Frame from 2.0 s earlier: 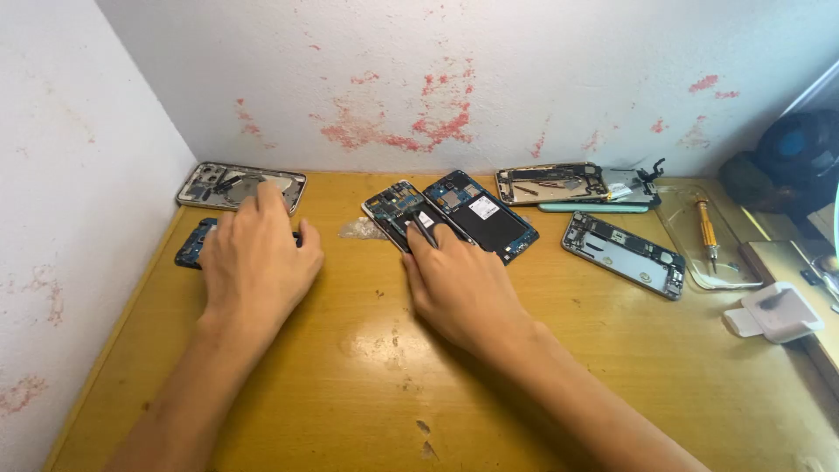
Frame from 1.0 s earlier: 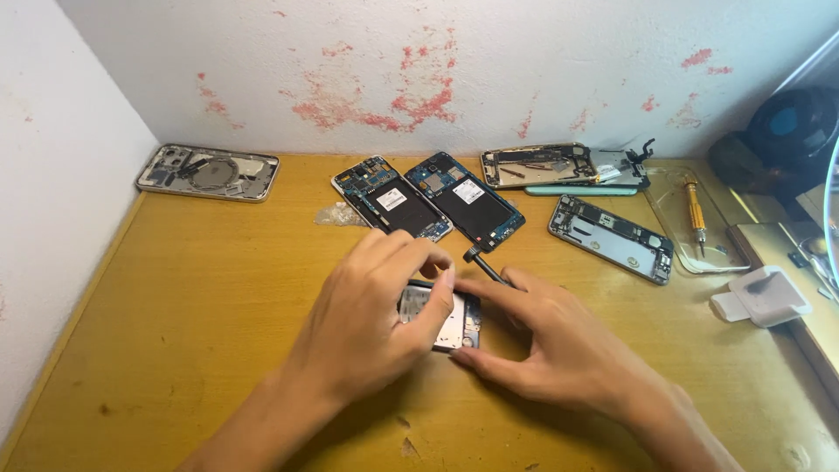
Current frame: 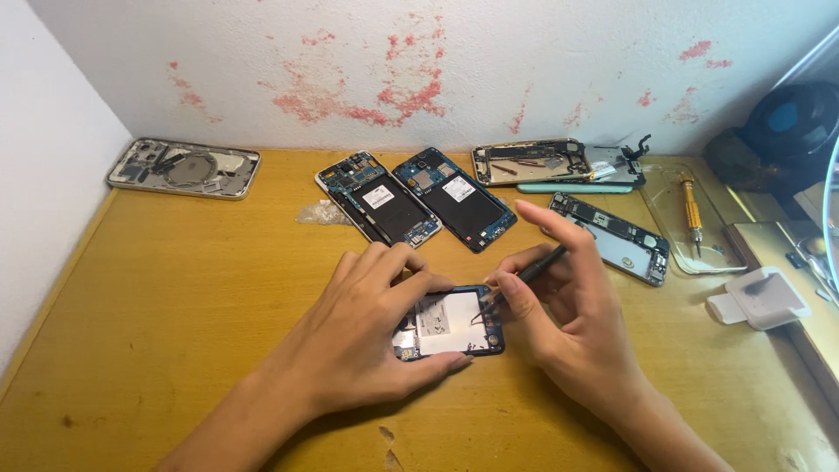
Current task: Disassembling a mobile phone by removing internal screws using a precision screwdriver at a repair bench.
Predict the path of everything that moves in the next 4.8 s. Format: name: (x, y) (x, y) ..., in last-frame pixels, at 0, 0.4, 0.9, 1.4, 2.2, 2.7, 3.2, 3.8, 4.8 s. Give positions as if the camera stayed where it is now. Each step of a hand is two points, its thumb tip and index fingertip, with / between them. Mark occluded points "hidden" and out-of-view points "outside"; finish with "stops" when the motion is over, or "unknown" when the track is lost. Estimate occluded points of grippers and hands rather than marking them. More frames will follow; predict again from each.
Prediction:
black precision screwdriver: (527, 275) (537, 270) (529, 271) (529, 275) (549, 283) (537, 290) (531, 302) stops
left hand: (457, 367)/(445, 295) (463, 347)/(454, 313) (459, 336)/(449, 319) (455, 336)/(445, 319) (474, 352)/(457, 287) stops
right hand: (504, 286)/(526, 210) (509, 278)/(571, 199) (497, 284)/(553, 207) (494, 289)/(549, 218) (510, 292)/(562, 215) (502, 297)/(545, 219) (500, 304)/(538, 249) (513, 306)/(533, 250) (494, 297)/(530, 253)

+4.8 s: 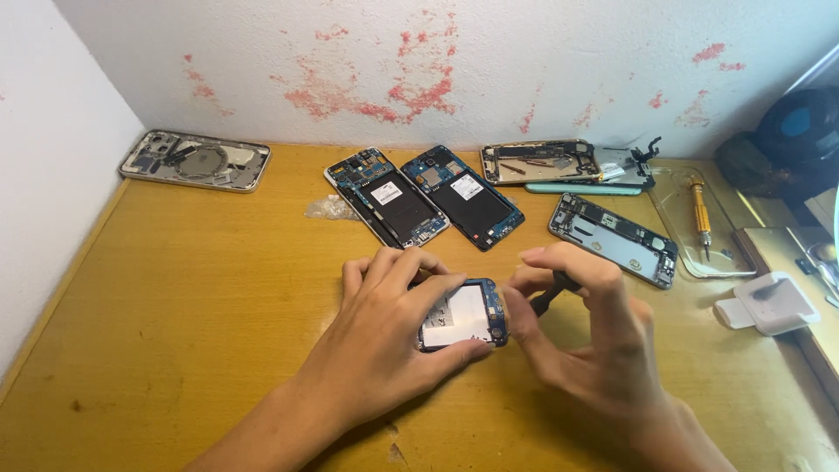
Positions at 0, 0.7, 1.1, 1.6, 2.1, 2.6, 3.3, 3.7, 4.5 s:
black precision screwdriver: (543, 300) (549, 290) (549, 272) (551, 273) (548, 273) (547, 279) (554, 272) (549, 274) (544, 273)
left hand: (481, 356)/(462, 286) (481, 353)/(462, 283) (483, 344)/(464, 277) (477, 342)/(465, 292) (466, 337)/(459, 322) (466, 338)/(461, 318) (481, 345)/(462, 277) stops
right hand: (505, 296)/(544, 252) (522, 294)/(561, 229) (519, 281)/(573, 210) (525, 277)/(584, 207) (522, 276)/(580, 211) (519, 287)/(579, 219) (529, 272)/(583, 213) (525, 279)/(575, 217) (522, 290)/(561, 214)

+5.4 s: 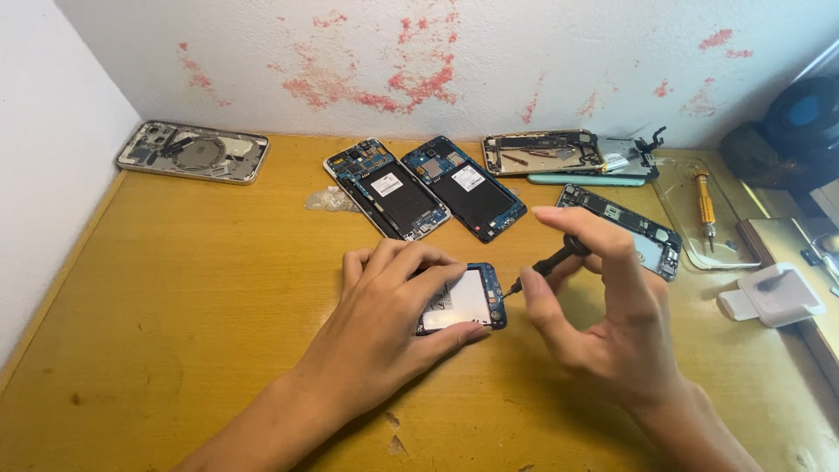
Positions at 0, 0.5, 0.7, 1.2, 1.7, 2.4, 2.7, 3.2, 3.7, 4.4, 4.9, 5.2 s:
black precision screwdriver: (544, 269) (553, 262) (548, 268) (552, 268) (547, 269) (545, 275) (567, 252) (560, 253) (549, 253) (548, 260) (546, 259) (551, 250)
left hand: (478, 339)/(465, 273) (479, 344)/(464, 273) (475, 347)/(466, 274) (479, 343)/(468, 295) (466, 332)/(457, 314) (464, 330)/(459, 313) (480, 337)/(451, 250) (479, 341)/(453, 254) (479, 351)/(461, 268) (481, 355)/(464, 277) stops
right hand: (532, 276)/(559, 215) (523, 270)/(577, 198) (518, 277)/(570, 202) (524, 270)/(586, 201) (521, 273)/(581, 206) (513, 283)/(577, 217) (538, 256)/(602, 198) (528, 258)/(584, 196) (528, 270)/(556, 195) (512, 270)/(548, 217) (510, 269)/(561, 202) (532, 258)/(568, 184)

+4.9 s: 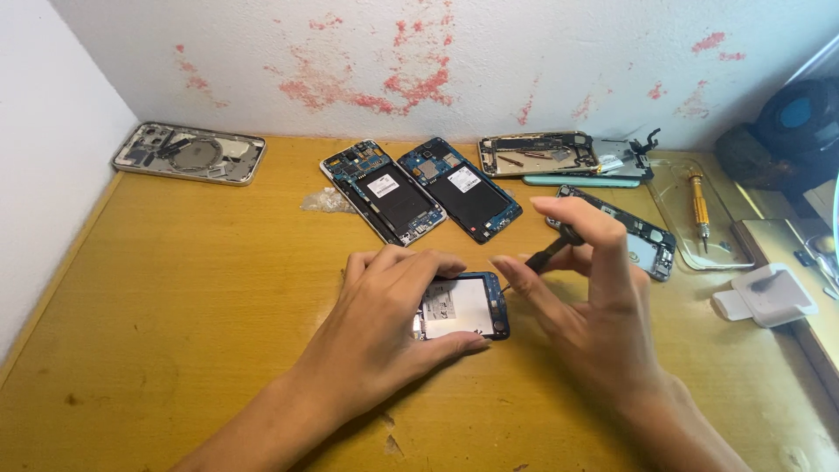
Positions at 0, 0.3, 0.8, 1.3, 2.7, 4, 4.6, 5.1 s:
black precision screwdriver: (541, 258) (547, 249) (540, 252) (539, 260) (537, 272) (543, 272) (563, 243) (557, 243)
left hand: (480, 350)/(458, 276) (478, 350)/(458, 275) (481, 349)/(460, 277) (481, 349)/(460, 279) (475, 346)/(460, 310) (468, 327)/(462, 306) (479, 352)/(465, 282) (480, 356)/(464, 285)
right hand: (507, 268)/(556, 201) (528, 257)/(563, 183) (548, 249)/(551, 188) (544, 248)/(546, 197) (503, 291)/(568, 201) (502, 290)/(576, 214) (524, 254)/(606, 181) (520, 257)/(589, 185)

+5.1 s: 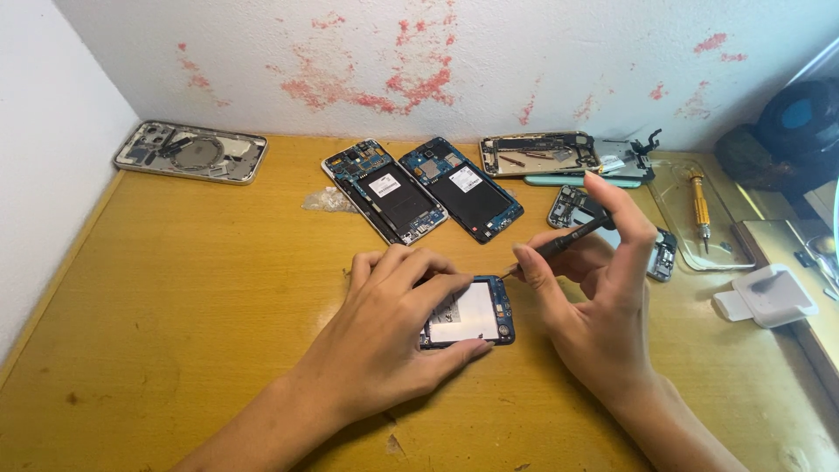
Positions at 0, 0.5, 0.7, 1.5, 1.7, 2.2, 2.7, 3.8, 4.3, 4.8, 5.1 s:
opened blue phone with white battery bay: (439, 313) (440, 315) (441, 315) (441, 312) (441, 311) (444, 311) (441, 312) (482, 310) (482, 303) (477, 301) (475, 298)
black precision screwdriver: (560, 244) (543, 245) (545, 244) (538, 244) (541, 240) (547, 237) (541, 244) (584, 235) (556, 256) (555, 252) (559, 248)
left hand: (482, 356)/(466, 285) (483, 357)/(469, 288) (483, 357)/(469, 288) (483, 355)/(471, 285) (486, 355)/(471, 286) (485, 354)/(472, 282) (485, 359)/(462, 270) (463, 351)/(451, 278) (468, 345)/(450, 272) (464, 342)/(446, 272) (468, 329)/(444, 271)
right hand: (523, 257)/(593, 186) (518, 257)/(554, 192) (516, 257)/(565, 186) (504, 254)/(545, 192) (529, 243)/(550, 180) (521, 244)/(557, 183) (508, 256)/(549, 192) (560, 244)/(599, 172) (536, 262)/(584, 191) (534, 257)/(585, 191) (538, 253)/(592, 190)

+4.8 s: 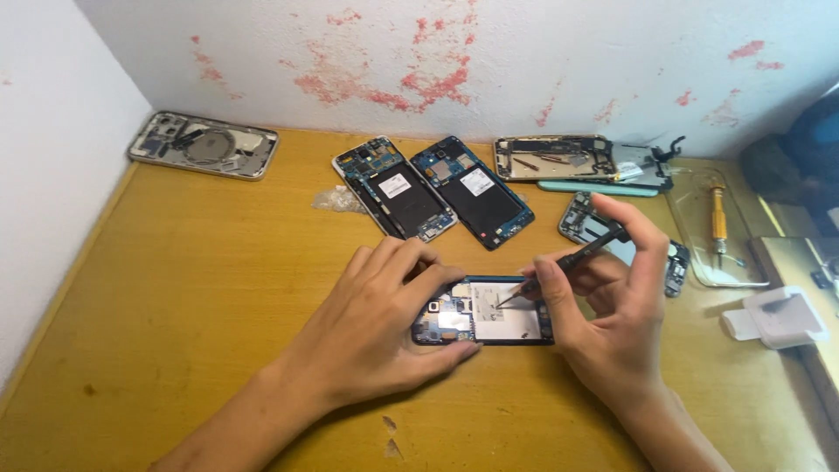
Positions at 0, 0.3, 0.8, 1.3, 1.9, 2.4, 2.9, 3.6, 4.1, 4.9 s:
black precision screwdriver: (564, 265) (569, 261) (546, 247) (521, 248) (528, 248) (527, 248) (527, 247) (529, 248) (541, 254) (520, 255)
left hand: (467, 352)/(452, 280) (472, 339)/(451, 280) (466, 321)/(454, 279) (461, 307)/(448, 289) (456, 303)/(447, 287) (450, 304)/(441, 292) (452, 301)/(440, 291) (450, 299)/(442, 287) (463, 311)/(453, 282) (468, 354)/(448, 280)
right hand: (542, 268)/(598, 205) (547, 265)/(606, 204) (524, 245)/(591, 183) (504, 245)/(550, 187) (512, 241)/(555, 190) (511, 244)/(555, 189) (511, 244)/(558, 188) (509, 253)/(564, 189) (511, 261)/(582, 199) (496, 264)/(549, 201)

